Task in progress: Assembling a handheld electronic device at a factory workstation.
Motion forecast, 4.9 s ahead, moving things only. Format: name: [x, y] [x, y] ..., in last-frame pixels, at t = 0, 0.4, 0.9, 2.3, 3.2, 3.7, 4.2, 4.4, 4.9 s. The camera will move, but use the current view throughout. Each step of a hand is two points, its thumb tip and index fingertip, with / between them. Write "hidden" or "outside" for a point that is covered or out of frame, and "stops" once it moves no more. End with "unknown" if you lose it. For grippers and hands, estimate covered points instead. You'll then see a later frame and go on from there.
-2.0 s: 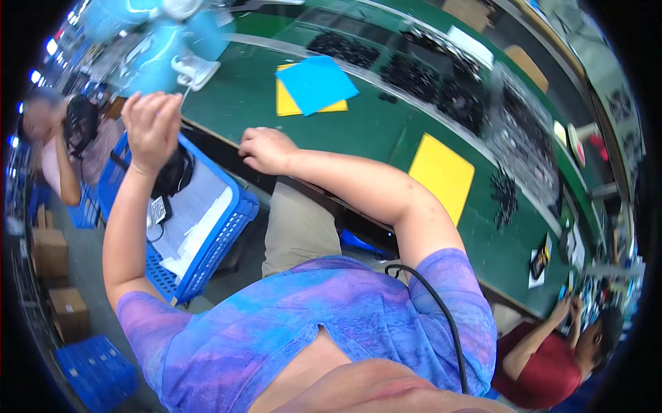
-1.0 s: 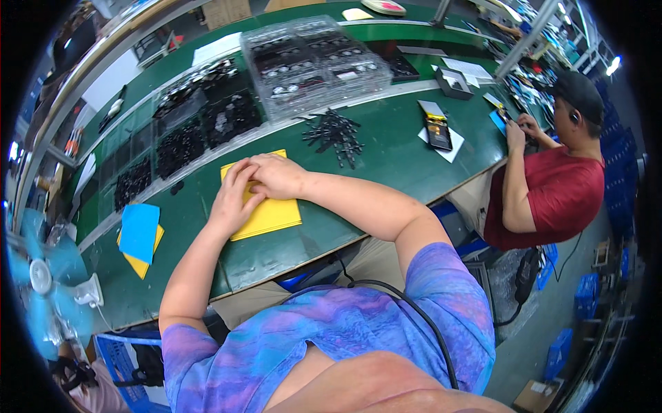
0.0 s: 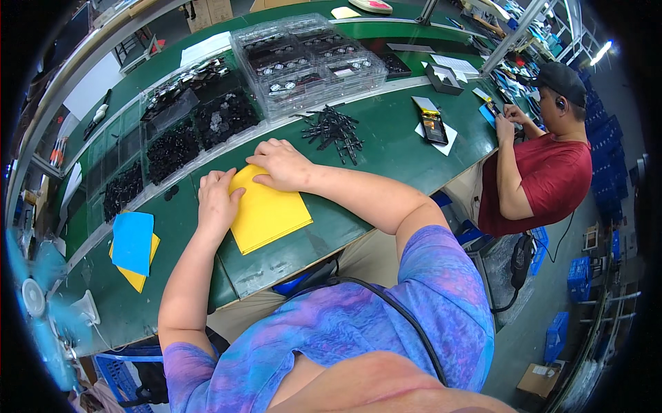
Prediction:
left hand: [239, 194]/[233, 170] [241, 193]/[237, 170] [230, 180]/[232, 175] [239, 181]/[237, 176] [241, 184]/[239, 180] [238, 184]/[239, 178] [238, 189]/[241, 179] [235, 186]/[237, 174] [230, 188]/[235, 181]
right hand: [258, 180]/[250, 161] [263, 183]/[255, 169] [262, 172]/[255, 166] [259, 180]/[261, 172] [259, 180]/[259, 170] [265, 172]/[257, 169] [268, 174]/[260, 171] [270, 171]/[264, 168] [275, 180]/[265, 176]

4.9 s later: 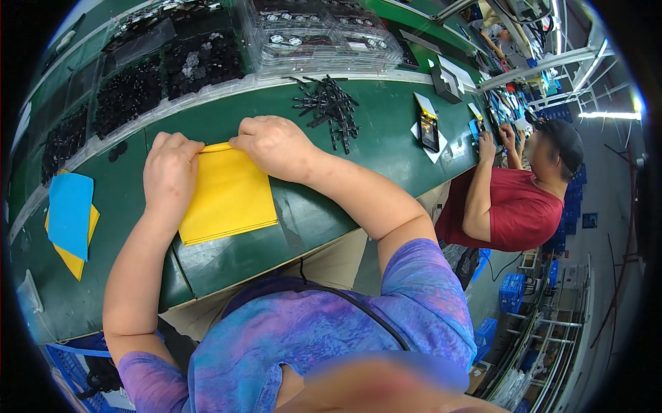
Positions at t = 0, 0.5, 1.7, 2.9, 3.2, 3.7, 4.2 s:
large yellow cloth: [227, 193] [229, 192] [229, 185] [230, 187] [226, 178] stops
left hand: [191, 153]/[199, 145] [194, 163]/[199, 152] [194, 159]/[200, 145] [216, 161]/[211, 138] [181, 152]/[162, 122] unknown
right hand: [249, 151]/[237, 144] [255, 154]/[249, 149] [252, 142]/[244, 138] [241, 149]/[233, 133] [245, 123]/[246, 95] [517, 197]/[512, 123] [436, 190]/[450, 83]

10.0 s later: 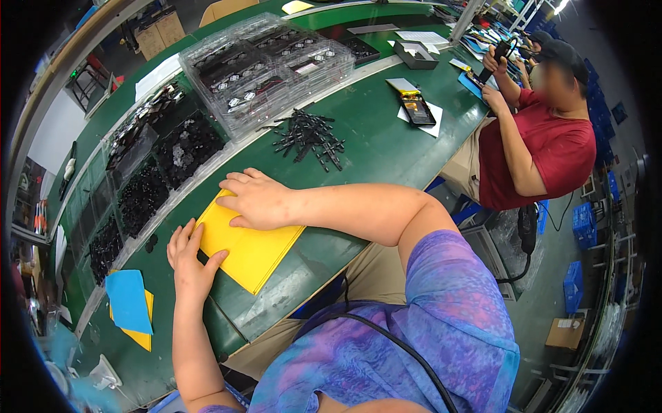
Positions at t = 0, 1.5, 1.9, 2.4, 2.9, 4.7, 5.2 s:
left hand: [222, 257]/[200, 228] [235, 245]/[209, 219] [237, 247]/[213, 221] [241, 250]/[215, 220] unknown
right hand: [236, 226]/[221, 201] [245, 212]/[228, 191] unknown

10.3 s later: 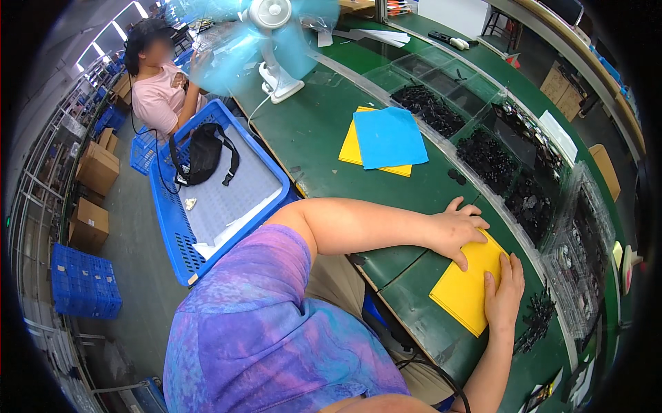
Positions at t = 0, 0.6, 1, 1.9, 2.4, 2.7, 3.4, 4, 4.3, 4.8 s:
left hand: [460, 271]/[482, 242] [460, 272]/[482, 242] [460, 271]/[482, 242] [460, 271]/[482, 242] [457, 268]/[481, 240] [455, 268]/[482, 238] [461, 264]/[478, 240] [471, 262]/[481, 245] stops

